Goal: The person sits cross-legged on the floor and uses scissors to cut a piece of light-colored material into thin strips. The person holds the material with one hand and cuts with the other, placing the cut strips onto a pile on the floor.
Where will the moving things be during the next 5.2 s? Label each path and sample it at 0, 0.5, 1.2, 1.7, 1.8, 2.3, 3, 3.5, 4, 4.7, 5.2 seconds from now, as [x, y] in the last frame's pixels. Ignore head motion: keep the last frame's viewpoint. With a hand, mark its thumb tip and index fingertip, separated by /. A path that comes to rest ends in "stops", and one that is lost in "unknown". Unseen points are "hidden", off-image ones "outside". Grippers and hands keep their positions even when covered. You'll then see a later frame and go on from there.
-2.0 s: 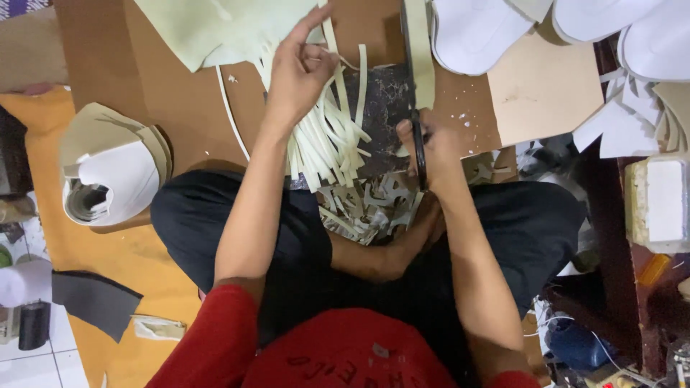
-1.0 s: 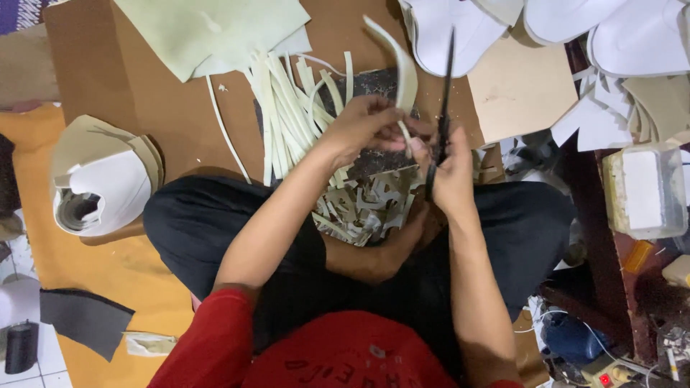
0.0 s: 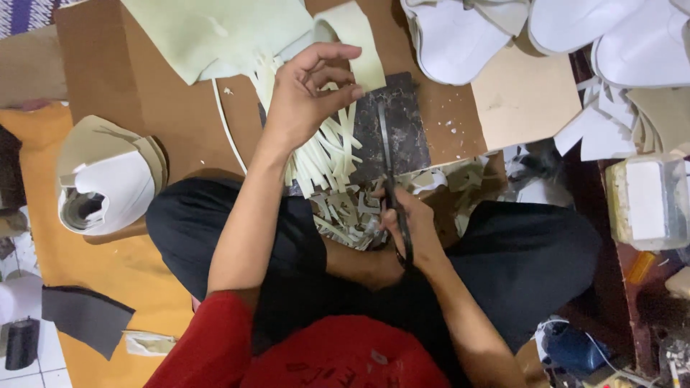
black scissors: [391, 189] [393, 177] [392, 176] [395, 170] [396, 169] [393, 174] [397, 168] [397, 165] [392, 173] [398, 166] [390, 171]
pale green band of material: [356, 34] [381, 60] [371, 50] [386, 55] [390, 56] [381, 59] [397, 65] [401, 71] [386, 77] [400, 76] [387, 77]
left hand: [364, 91]/[357, 56] [381, 114]/[377, 80] [375, 95]/[368, 54] [382, 111]/[383, 72] [386, 116]/[386, 74] [378, 102]/[371, 51] [386, 125]/[384, 60] [388, 117]/[383, 57] [377, 110]/[378, 46] [388, 123]/[388, 57] [378, 97]/[366, 33]
right hand: [390, 214]/[373, 199] [383, 193]/[387, 198] [383, 204]/[389, 208] [389, 189]/[384, 186] [396, 195]/[384, 195] [384, 202]/[393, 212] [392, 196]/[393, 206] [396, 194]/[377, 187] [382, 198]/[378, 189] [397, 194]/[382, 162] [376, 200]/[386, 210]

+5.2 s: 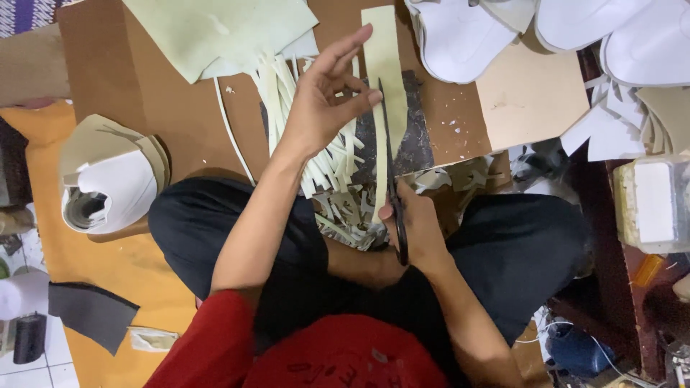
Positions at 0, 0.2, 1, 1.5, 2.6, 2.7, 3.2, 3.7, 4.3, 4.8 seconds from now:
black scissors: [391, 172] [395, 164] [400, 151] [392, 140] [434, 117] [460, 110] [552, 111] [550, 117] [546, 94] [528, 125]
pale green band of material: [388, 78] [399, 84] [407, 99] [398, 97] [410, 97] [433, 94] [525, 107] [491, 122] [490, 124] [559, 58]
thin pale green strip: hidden hidden [386, 151] [383, 138] [335, 137] [335, 137] [335, 137] hidden hidden hidden
left hand: [380, 98]/[367, 34] [387, 114]/[380, 49] [391, 118]/[385, 62] [379, 109]/[371, 58] [323, 147]/[326, 130] [303, 149]/[303, 128] [279, 123]/[248, 120] [287, 117]/[255, 122] [278, 122]/[249, 125] [328, 116]/[303, 91]
right hand: [376, 202]/[387, 212] [391, 203]/[378, 170] [396, 170]/[381, 154] [383, 150]/[386, 179] [430, 142]/[453, 133] [453, 135]/[476, 127] [510, 132]/[535, 135] [525, 131]/[534, 140] [520, 114]/[547, 117] [539, 92]/[572, 76]

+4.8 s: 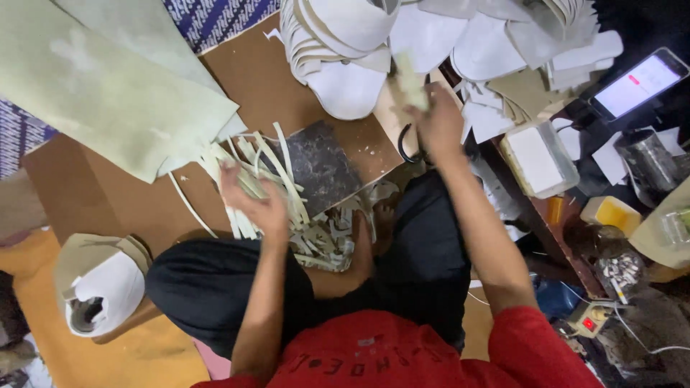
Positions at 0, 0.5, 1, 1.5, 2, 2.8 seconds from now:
large pale green sheets: [113, 81] [113, 81] [82, 64] outside outside outside
left hand: [262, 174]/[236, 164] [209, 134]/[186, 117] [81, 109]/[47, 109] [178, 51]/[131, 13] outside outside
right hand: [408, 109]/[424, 92] [443, 133]/[445, 135] [265, 118]/[276, 104] [239, 3]/outside outside outside

